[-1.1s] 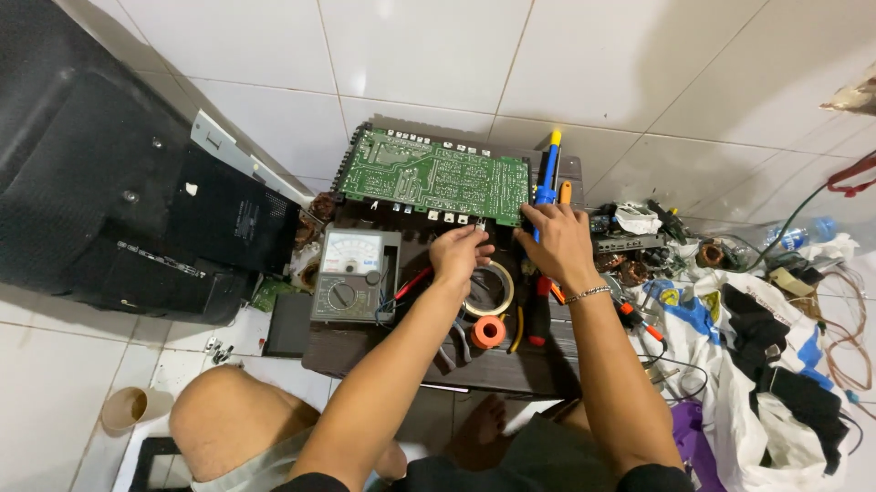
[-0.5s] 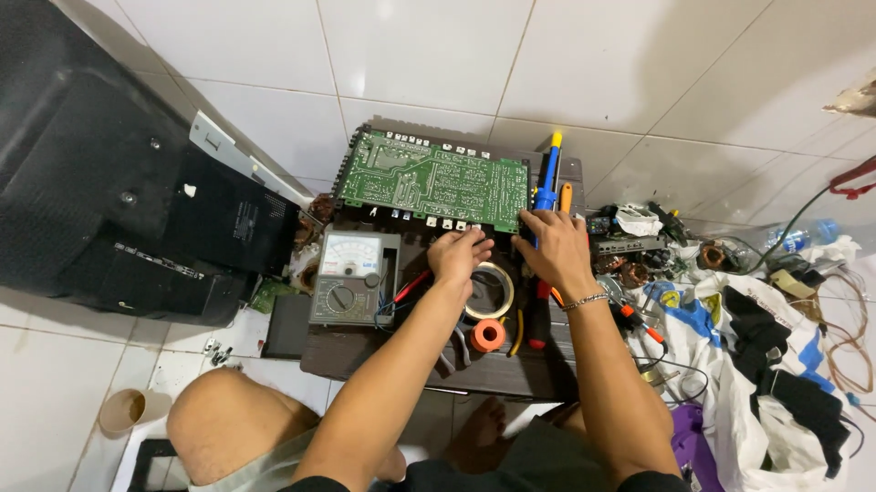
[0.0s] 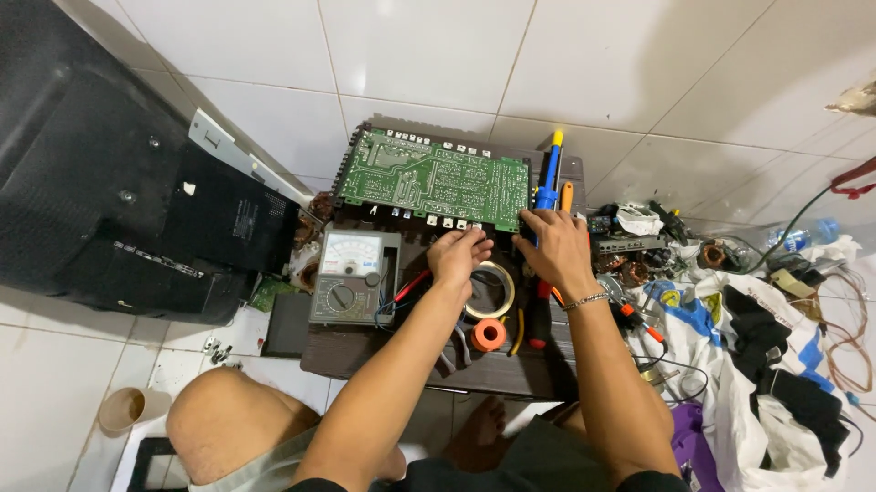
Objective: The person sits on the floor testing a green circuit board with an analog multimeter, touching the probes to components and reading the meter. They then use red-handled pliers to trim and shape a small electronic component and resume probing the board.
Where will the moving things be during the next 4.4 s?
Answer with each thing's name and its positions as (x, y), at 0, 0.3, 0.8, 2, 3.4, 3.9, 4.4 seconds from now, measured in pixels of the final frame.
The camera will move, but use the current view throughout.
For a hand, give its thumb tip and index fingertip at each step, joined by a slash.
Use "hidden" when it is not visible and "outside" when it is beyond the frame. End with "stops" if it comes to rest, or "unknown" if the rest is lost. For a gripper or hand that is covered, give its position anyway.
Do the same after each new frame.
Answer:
light blue-handled soldering iron: hidden hidden hidden (616, 339) (616, 339) (610, 331) (641, 316)
left hand: (474, 229)/(470, 231) (473, 229)/(470, 230) (475, 232)/(470, 229) (473, 234)/(468, 239) (436, 245)/(429, 237) (366, 275)/(382, 318) (504, 352)/(512, 317)
right hand: (515, 240)/(522, 213) (516, 241)/(521, 214) (514, 243)/(518, 215) (491, 239)/(482, 223) (695, 331)/(677, 337) (631, 337)/(611, 341) (663, 332)/(650, 326)

